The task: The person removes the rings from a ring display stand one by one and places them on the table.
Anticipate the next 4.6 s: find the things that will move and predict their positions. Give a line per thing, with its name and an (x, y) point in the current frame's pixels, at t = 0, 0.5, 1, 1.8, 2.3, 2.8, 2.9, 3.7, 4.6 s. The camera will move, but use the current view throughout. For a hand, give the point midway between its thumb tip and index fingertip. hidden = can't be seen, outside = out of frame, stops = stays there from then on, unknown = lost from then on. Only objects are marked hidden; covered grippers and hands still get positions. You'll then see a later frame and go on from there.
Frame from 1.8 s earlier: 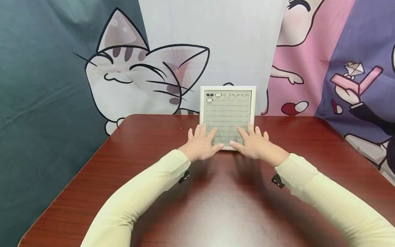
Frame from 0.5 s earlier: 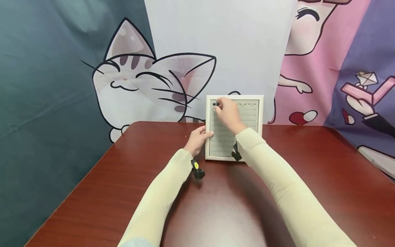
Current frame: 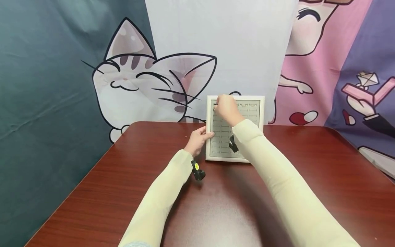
black ring: (217, 105) (218, 106) (253, 111) (286, 164) (286, 166) hidden hidden hidden hidden
right hand: (217, 107) (220, 109) (255, 116) (289, 168) (288, 163) (249, 115) (242, 113) (227, 104) (228, 106)

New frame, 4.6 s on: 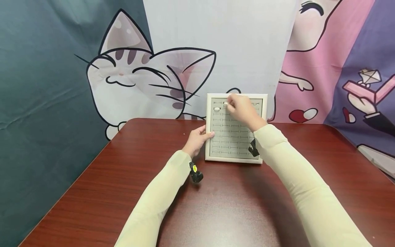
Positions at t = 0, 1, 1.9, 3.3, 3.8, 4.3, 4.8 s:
wide silver ring: (226, 104) (274, 118) (298, 160) (297, 165) stops
right hand: (227, 104) (276, 121) (302, 166) (289, 141) (248, 106) (238, 105) (240, 107)

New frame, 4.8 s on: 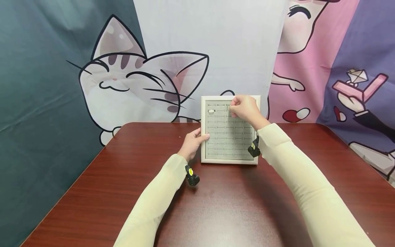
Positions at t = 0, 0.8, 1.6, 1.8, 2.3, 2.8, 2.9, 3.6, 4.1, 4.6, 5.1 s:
thin silver ring: (230, 106) (236, 107) (267, 137) (276, 145) (282, 161) (284, 167) stops
right hand: (233, 109) (238, 111) (270, 141) (278, 150) (285, 165) (286, 173) (285, 173) (285, 162) (267, 128) (242, 107) (241, 108)

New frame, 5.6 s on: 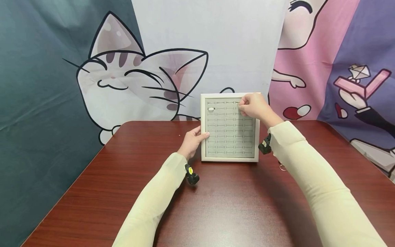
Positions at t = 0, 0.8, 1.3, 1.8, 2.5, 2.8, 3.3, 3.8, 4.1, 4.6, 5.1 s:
thin dark metal ring: (239, 105) (258, 118) (281, 136) (292, 156) (296, 167) stops
right hand: (242, 108) (261, 123) (283, 140) (294, 159) (297, 172) (297, 172) (296, 167) (277, 124) (260, 100) (251, 103) (251, 104)

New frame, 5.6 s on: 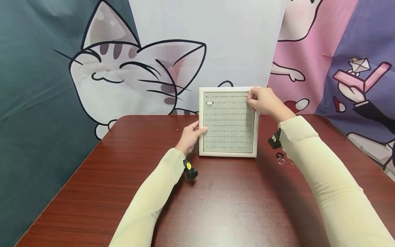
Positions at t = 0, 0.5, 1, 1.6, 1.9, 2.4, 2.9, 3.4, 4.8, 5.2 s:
thin gold ring: (248, 98) (251, 101) (266, 121) (281, 141) (286, 154) (288, 166) (287, 170) (288, 173) hidden (299, 164)
right hand: (252, 101) (254, 104) (268, 125) (283, 144) (287, 156) (289, 169) (288, 173) (289, 174) (221, 113) (210, 106)

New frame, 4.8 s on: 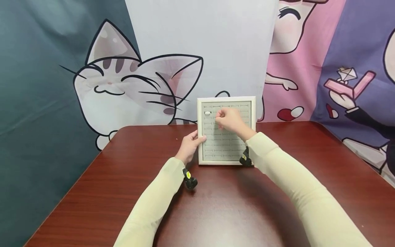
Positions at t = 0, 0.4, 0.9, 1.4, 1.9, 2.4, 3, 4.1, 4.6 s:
wide white-silver ring: (207, 113) (206, 113) (207, 114) (207, 114) (208, 114) (208, 115) (222, 116) (288, 145) (296, 165)
right hand: (219, 120) (208, 114) (208, 114) (208, 115) (209, 115) (211, 116) (226, 121) (290, 151) (298, 171)

